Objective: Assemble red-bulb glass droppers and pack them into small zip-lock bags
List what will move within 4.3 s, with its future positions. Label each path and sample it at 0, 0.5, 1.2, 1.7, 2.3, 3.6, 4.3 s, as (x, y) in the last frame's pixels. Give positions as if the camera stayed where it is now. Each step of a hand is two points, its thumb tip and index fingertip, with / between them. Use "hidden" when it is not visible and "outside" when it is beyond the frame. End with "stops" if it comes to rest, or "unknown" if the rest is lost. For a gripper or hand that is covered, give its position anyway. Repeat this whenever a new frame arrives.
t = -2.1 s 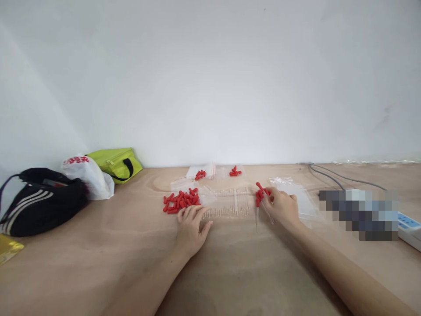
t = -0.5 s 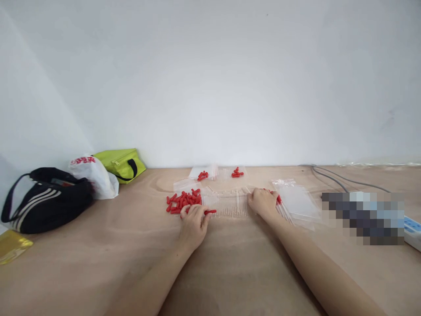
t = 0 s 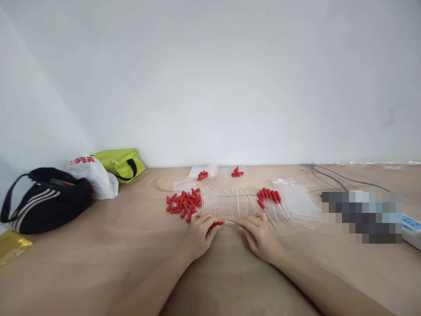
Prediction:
red rubber bulb: (218, 224) (220, 229) (220, 233) (221, 235) (251, 189) hidden hidden
glass dropper tube: (236, 224) (233, 229) (233, 232) (233, 234) (260, 201) hidden hidden
red rubber bulb: hidden hidden hidden hidden hidden (193, 210) (205, 212)
glass dropper tube: hidden hidden hidden hidden hidden (247, 192) (244, 214)
left hand: (218, 225)/(222, 225) (221, 228)/(224, 232) (223, 232)/(223, 237) (225, 236)/(224, 239) (212, 218)/(212, 208) (198, 211)/(193, 210) (203, 216)/(207, 207)
right hand: (242, 228)/(231, 223) (238, 229)/(230, 230) (239, 231)/(235, 237) (236, 232)/(233, 241) (258, 200)/(257, 202) (255, 198)/(255, 199) (257, 222)/(244, 215)

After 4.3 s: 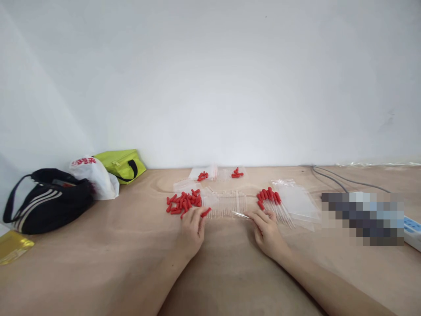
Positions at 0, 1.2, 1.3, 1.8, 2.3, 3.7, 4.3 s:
red rubber bulb: (205, 212) (222, 229) (223, 229) (223, 234) (222, 228) (256, 191) (256, 191)
glass dropper tube: (243, 215) (236, 228) (236, 229) (235, 233) (233, 233) hidden hidden
red rubber bulb: hidden hidden hidden hidden hidden (186, 218) (212, 220)
left hand: (203, 217)/(207, 208) (224, 229)/(229, 230) (225, 230)/(229, 233) (228, 234)/(227, 239) (224, 229)/(227, 227) (188, 215)/(186, 217) (212, 221)/(213, 218)
right hand: (256, 223)/(244, 216) (241, 227)/(233, 229) (241, 227)/(236, 231) (239, 232)/(237, 239) (235, 233)/(235, 239) (261, 201)/(264, 206) (247, 202)/(249, 207)

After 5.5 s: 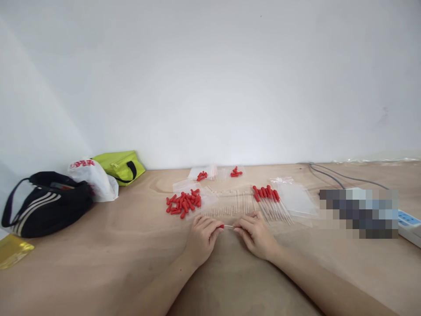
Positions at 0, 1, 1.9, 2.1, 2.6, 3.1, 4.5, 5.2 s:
red rubber bulb: (220, 226) (224, 236) (263, 188) hidden hidden hidden hidden hidden
glass dropper tube: (234, 226) (234, 235) (270, 201) hidden hidden hidden hidden hidden
red rubber bulb: hidden hidden hidden hidden (210, 215) (220, 232) (221, 234) (231, 208)
glass dropper tube: hidden hidden hidden hidden (247, 201) (240, 218) (233, 233) (245, 213)
left hand: (223, 227)/(225, 229) (227, 236)/(226, 242) (193, 212)/(189, 211) (195, 209)/(190, 210) (206, 221)/(206, 219) (225, 237)/(224, 232) (225, 234)/(225, 238) (218, 222)/(216, 213)
right hand: (237, 228)/(233, 232) (234, 232)/(233, 240) (267, 198)/(268, 198) (260, 197)/(260, 201) (251, 199)/(253, 203) (246, 221)/(242, 223) (236, 230)/(233, 237) (245, 213)/(242, 216)

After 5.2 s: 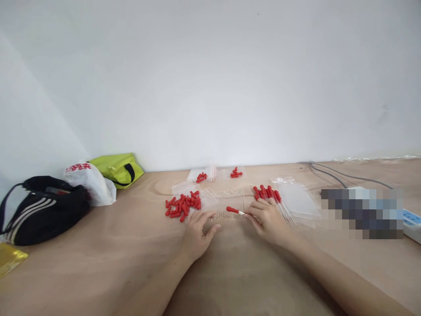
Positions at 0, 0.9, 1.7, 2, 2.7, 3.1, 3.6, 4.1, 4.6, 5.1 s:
red rubber bulb: (232, 210) (221, 232) (267, 184) hidden hidden hidden hidden hidden hidden hidden
glass dropper tube: (246, 215) (234, 231) (275, 194) hidden hidden hidden hidden hidden hidden hidden
red rubber bulb: hidden hidden hidden hidden (191, 199) (202, 214) (212, 223) (218, 228) (220, 232) (222, 234)
glass dropper tube: hidden hidden hidden hidden (244, 200) (243, 196) (234, 223) (232, 227) (232, 231) (233, 233)
left hand: (218, 224)/(217, 215) (226, 232)/(225, 239) (205, 218)/(204, 212) (198, 215)/(196, 212) (196, 202)/(200, 198) (205, 215)/(206, 210) (216, 224)/(217, 219) (222, 228)/(224, 230) (224, 232)/(225, 236) (225, 234)/(227, 239)
right hand: (246, 214)/(244, 218) (239, 229)/(235, 233) (274, 193)/(274, 191) (265, 196)/(265, 200) (246, 199)/(246, 195) (245, 199)/(245, 198) (239, 227)/(234, 228) (237, 227)/(230, 230) (237, 230)/(233, 233) (235, 230)/(233, 237)

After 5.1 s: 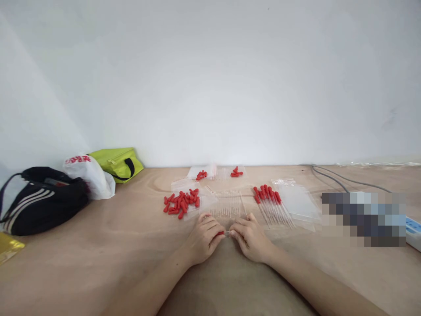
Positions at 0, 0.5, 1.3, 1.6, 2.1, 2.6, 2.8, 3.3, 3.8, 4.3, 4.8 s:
red rubber bulb: (220, 233) (247, 190) (245, 193) stops
glass dropper tube: (231, 233) (254, 202) hidden hidden (251, 208) stops
red rubber bulb: hidden hidden (191, 204) (213, 223) (214, 222) (215, 223) (217, 227) (217, 230) (217, 231) (251, 189) (250, 194)
glass dropper tube: hidden hidden (242, 205) (245, 202) (231, 223) (230, 225) (230, 227) (229, 229) (229, 231) (258, 202) hidden
left hand: (223, 234)/(224, 239) (200, 210)/(199, 204) (195, 203)/(194, 205) (207, 224)/(209, 223) (215, 222)/(217, 223) (217, 225)/(221, 224) (220, 228)/(222, 230) (221, 230)/(221, 234) (221, 231)/(222, 235) (193, 208)/(192, 203) (193, 203)/(192, 200)
right hand: (234, 230)/(230, 237) (256, 200)/(253, 200) (245, 200)/(248, 203) (244, 201)/(245, 203) (238, 228)/(226, 223) (235, 227)/(224, 224) (234, 227)/(226, 228) (235, 227)/(230, 232) (230, 230)/(228, 236) (253, 196)/(257, 200) (244, 204)/(246, 207)

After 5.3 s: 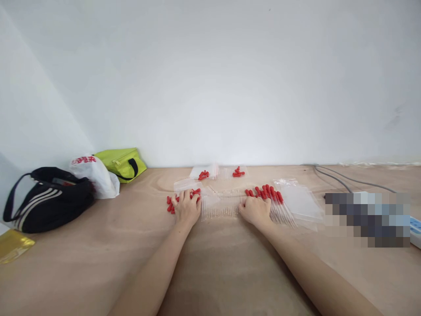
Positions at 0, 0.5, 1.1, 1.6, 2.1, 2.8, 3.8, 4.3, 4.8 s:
red rubber bulb: hidden (192, 198) (218, 233) (220, 226) (222, 233) (221, 237) hidden hidden hidden
glass dropper tube: (241, 205) (243, 198) (238, 226) (236, 226) (236, 230) (233, 234) hidden hidden hidden
red rubber bulb: hidden (160, 202) (153, 193) (153, 193) (153, 193) (153, 193) (189, 209) (208, 218) (212, 224)
glass dropper tube: hidden hidden hidden hidden hidden hidden hidden (239, 205) (240, 193)
left hand: (199, 199)/(200, 199) (199, 198)/(202, 199) (220, 235)/(223, 228) (222, 227)/(222, 229) (224, 232)/(226, 237) (225, 237)/(225, 239) unknown
right hand: (244, 204)/(246, 209) (248, 203)/(249, 206) (250, 228)/(239, 227) (244, 228)/(240, 232) (242, 228)/(237, 234) (239, 233)/(236, 241) (250, 204)/(250, 205) (243, 200)/(244, 206) (244, 201)/(245, 204)

